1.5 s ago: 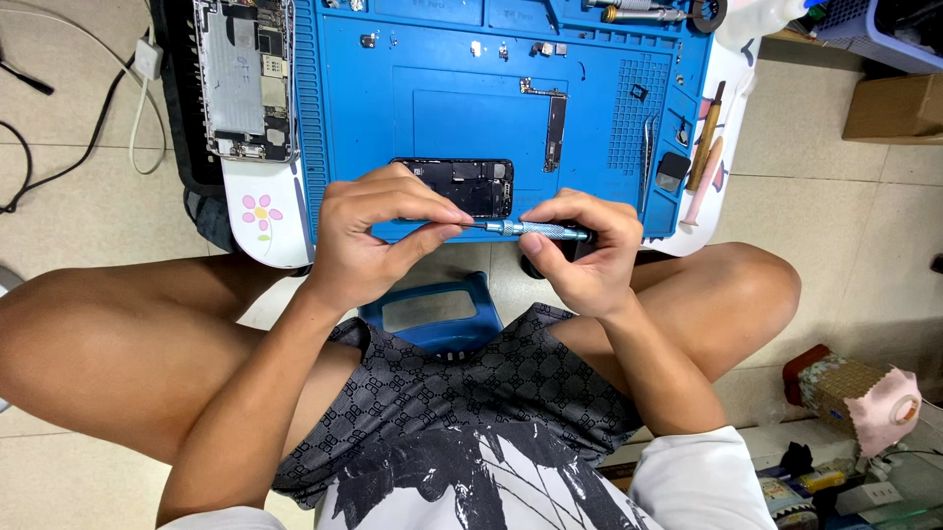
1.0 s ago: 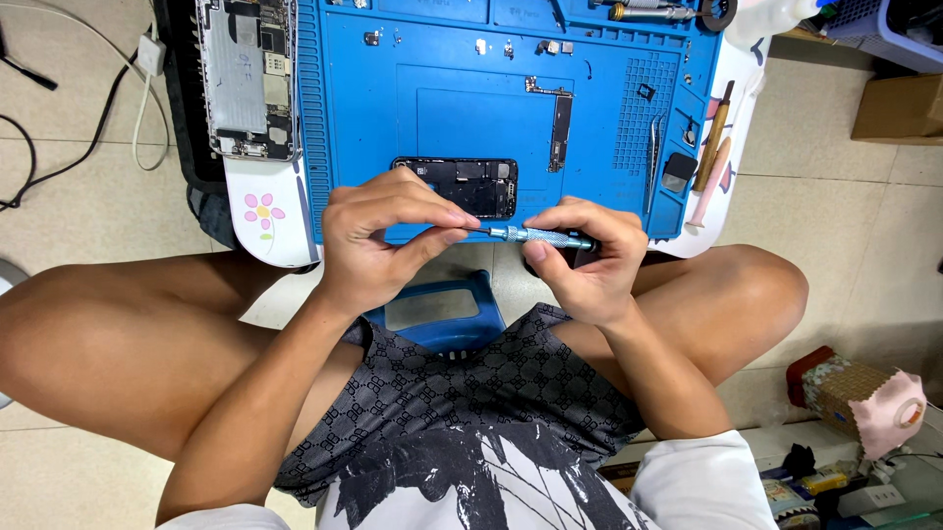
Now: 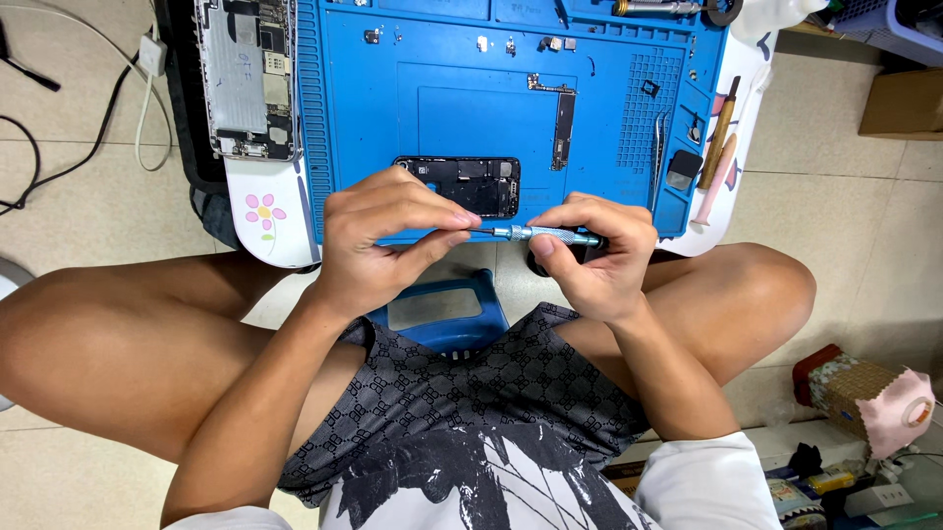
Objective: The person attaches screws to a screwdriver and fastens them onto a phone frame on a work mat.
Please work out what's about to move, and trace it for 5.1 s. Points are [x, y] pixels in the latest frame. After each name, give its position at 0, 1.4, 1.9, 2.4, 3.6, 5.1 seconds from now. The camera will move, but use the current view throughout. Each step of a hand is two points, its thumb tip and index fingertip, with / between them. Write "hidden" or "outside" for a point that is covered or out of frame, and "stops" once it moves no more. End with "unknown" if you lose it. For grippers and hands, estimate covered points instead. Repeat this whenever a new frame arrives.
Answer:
light blue precision screwdriver: [542, 234] [545, 200] [507, 227] [505, 234] [507, 234] [495, 247]
black phone frame: [461, 185] [476, 194] [490, 195] [494, 200] [495, 199] [488, 176]
left hand: [474, 225]/[474, 230] [452, 236]/[424, 161] [486, 255]/[427, 174] [494, 264]/[431, 183] [499, 275]/[434, 188] [506, 256]/[435, 216]
right hand: [530, 233]/[530, 230] [545, 202]/[550, 188] [506, 225]/[510, 218] [503, 231]/[507, 224] [504, 230]/[508, 223] [518, 246]/[507, 254]

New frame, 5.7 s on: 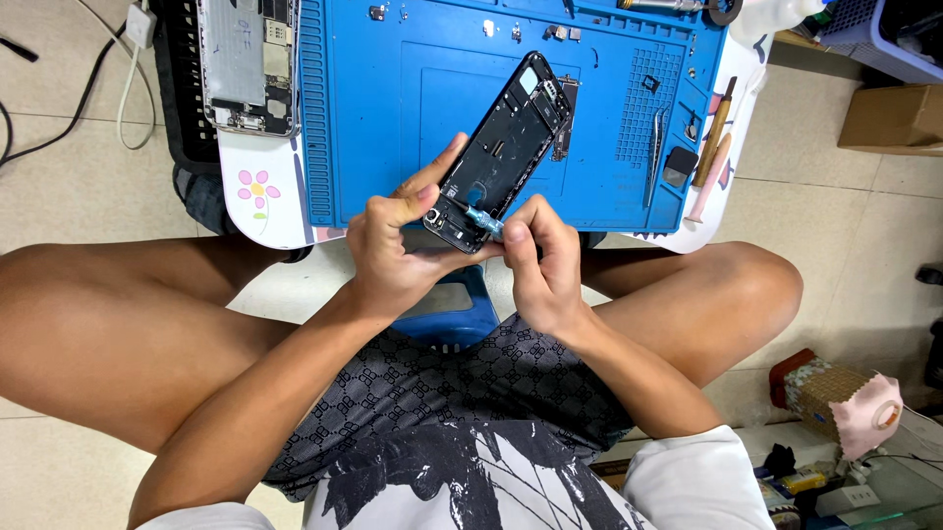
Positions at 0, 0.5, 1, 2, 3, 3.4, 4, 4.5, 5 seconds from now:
black phone frame: [500, 152] [500, 151] [502, 148] [504, 147] [508, 140] [513, 141] [514, 142] [505, 136] [506, 129]
left hand: [512, 235]/[444, 188] [514, 234]/[443, 187] [513, 238]/[442, 188] [445, 209]/[425, 190] [438, 215]/[421, 204] [436, 214]/[420, 204] [439, 212]/[427, 203] [435, 208]/[422, 198] [431, 201]/[419, 189]
right hand: [522, 221]/[510, 247] [510, 221]/[510, 242] [515, 220]/[512, 248] [504, 219]/[517, 222] [488, 238]/[512, 228] [489, 235]/[505, 227] [511, 210]/[494, 246] [497, 211]/[501, 245] [495, 220]/[505, 234]

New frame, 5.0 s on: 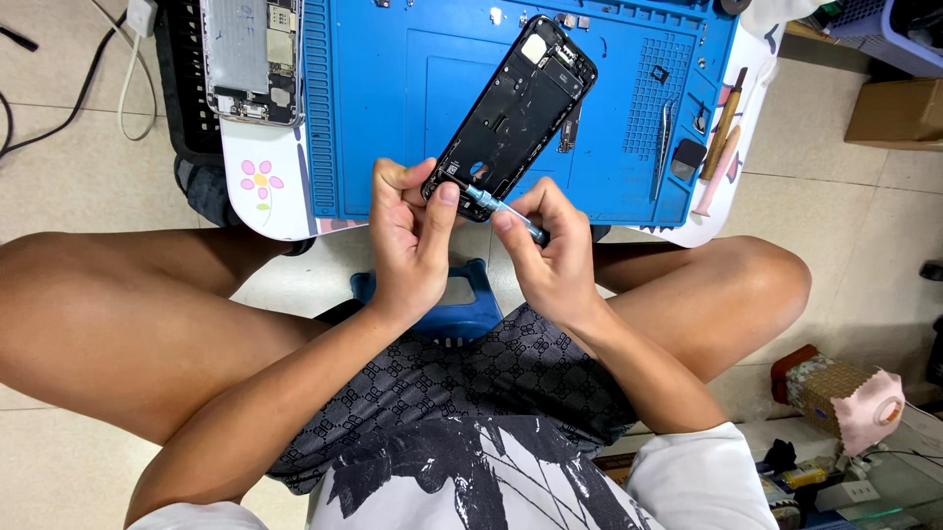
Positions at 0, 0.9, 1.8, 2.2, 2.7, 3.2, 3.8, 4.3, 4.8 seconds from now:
light blue precision screwdriver: [498, 208] [504, 207] [499, 206] [497, 204] [499, 204] [508, 202] [566, 163] [540, 168] [527, 185]
black phone frame: [513, 118] [513, 118] [515, 120] [507, 114] [507, 112] [509, 119] [463, 131] [466, 137] [473, 128]
left hand: [435, 192]/[423, 180] [437, 197]/[425, 185] [440, 194]/[427, 180] [438, 190]/[422, 175] [431, 189]/[418, 173] [437, 189]/[425, 168] [416, 151]/[413, 125] [422, 148]/[418, 131] [468, 162]/[472, 154]
right hand: [501, 211]/[511, 226] [498, 211]/[517, 209] [511, 182]/[504, 232] [494, 208]/[507, 206] [495, 206]/[504, 202] [500, 207]/[514, 204] [555, 161]/[571, 160] [531, 168]/[546, 167] [517, 187]/[534, 180]

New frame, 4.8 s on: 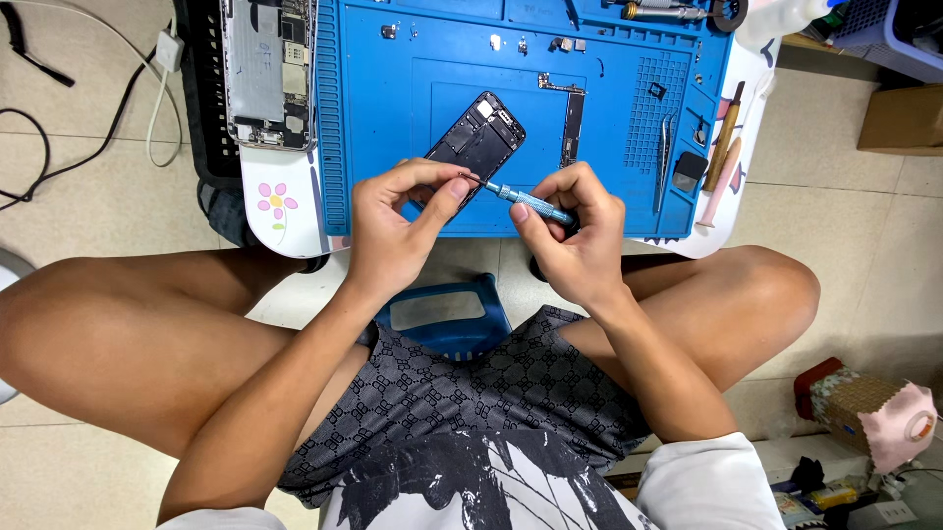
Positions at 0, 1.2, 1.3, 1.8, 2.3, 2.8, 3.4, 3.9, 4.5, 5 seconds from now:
light blue precision screwdriver: [526, 202] [552, 228] [552, 225] [553, 229] [556, 233] [548, 228] [575, 189] [577, 189] [580, 187] [608, 178]
black phone frame: [469, 152] [469, 152] [469, 152] [469, 152] [469, 152] [469, 152] [469, 152] [479, 157] [486, 164] [518, 141]
left hand: [468, 182]/[471, 173] [482, 221]/[490, 223] [483, 221]/[490, 223] [481, 220]/[487, 221] [477, 227]/[488, 235] [469, 224]/[479, 229] [435, 189]/[407, 150] [430, 161]/[424, 152] [432, 168]/[432, 164] [470, 172]/[485, 143]
right hand: [516, 204]/[533, 197] [548, 226]/[547, 218] [550, 222]/[548, 215] [547, 227]/[548, 222] [549, 233]/[552, 225] [545, 223]/[543, 226] [574, 187]/[573, 185] [573, 187]/[572, 183] [576, 186]/[576, 182] [622, 175]/[607, 169]

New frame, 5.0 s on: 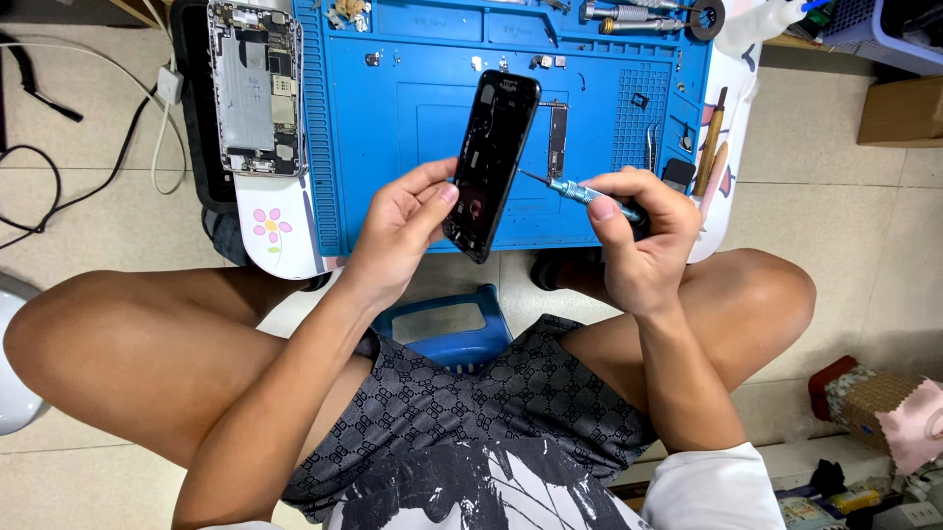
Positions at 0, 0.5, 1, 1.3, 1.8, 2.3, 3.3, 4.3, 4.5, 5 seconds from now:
light blue precision screwdriver: [585, 194] [594, 236] [572, 261] [545, 276] [537, 274] [536, 270] [548, 228] [524, 227] stops
black phone frame: [491, 165] [454, 149] [411, 187] [407, 182] [413, 190] [416, 196] [427, 157] [454, 179] stops
left hand: [454, 192]/[468, 163] [453, 204]/[447, 154] [447, 200]/[418, 185] [445, 203]/[419, 184] [448, 199]/[435, 193] [444, 212]/[430, 209] [448, 207]/[437, 149] [452, 236]/[447, 198] [449, 237]/[444, 198] [449, 237]/[441, 187]
right hand: [597, 191]/[584, 186] [619, 244]/[623, 231] [614, 284]/[607, 259] [571, 301]/[572, 278] [553, 303]/[559, 285] [547, 293]/[550, 278] [568, 228]/[564, 224] [538, 210]/[541, 216] stops

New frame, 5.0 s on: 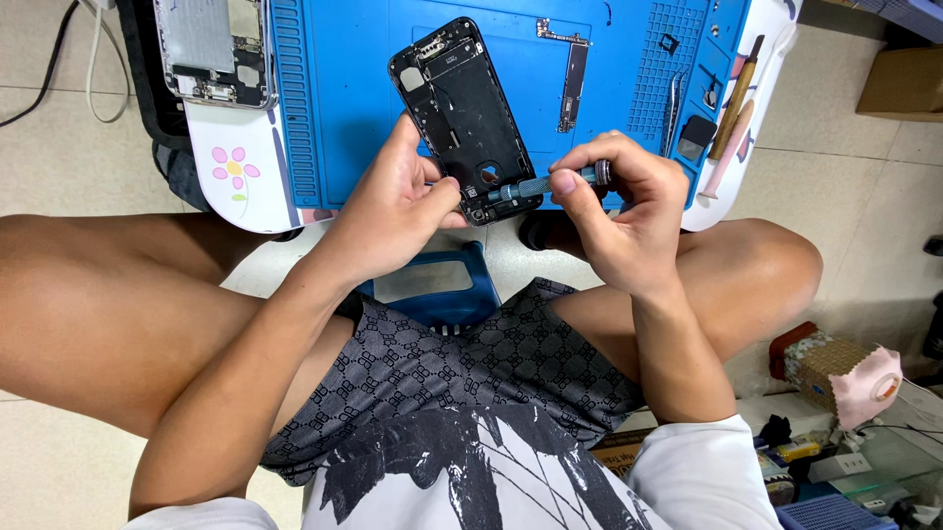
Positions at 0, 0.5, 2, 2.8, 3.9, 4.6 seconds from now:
light blue precision screwdriver: [536, 185] [535, 186] [603, 148] [572, 187] [522, 228] [522, 225]
black phone frame: [464, 122] [465, 122] [455, 110] [456, 116] [475, 153] [476, 152]
left hand: [447, 191]/[439, 131] [449, 192]/[442, 137] [443, 175]/[426, 109] [434, 184]/[451, 122] [440, 215]/[468, 153] [443, 214]/[470, 154]
right hand: [556, 167]/[558, 174] [556, 165]/[555, 174] [663, 120]/[636, 131] [575, 189]/[573, 181] [523, 225]/[522, 232] [521, 224]/[523, 229]

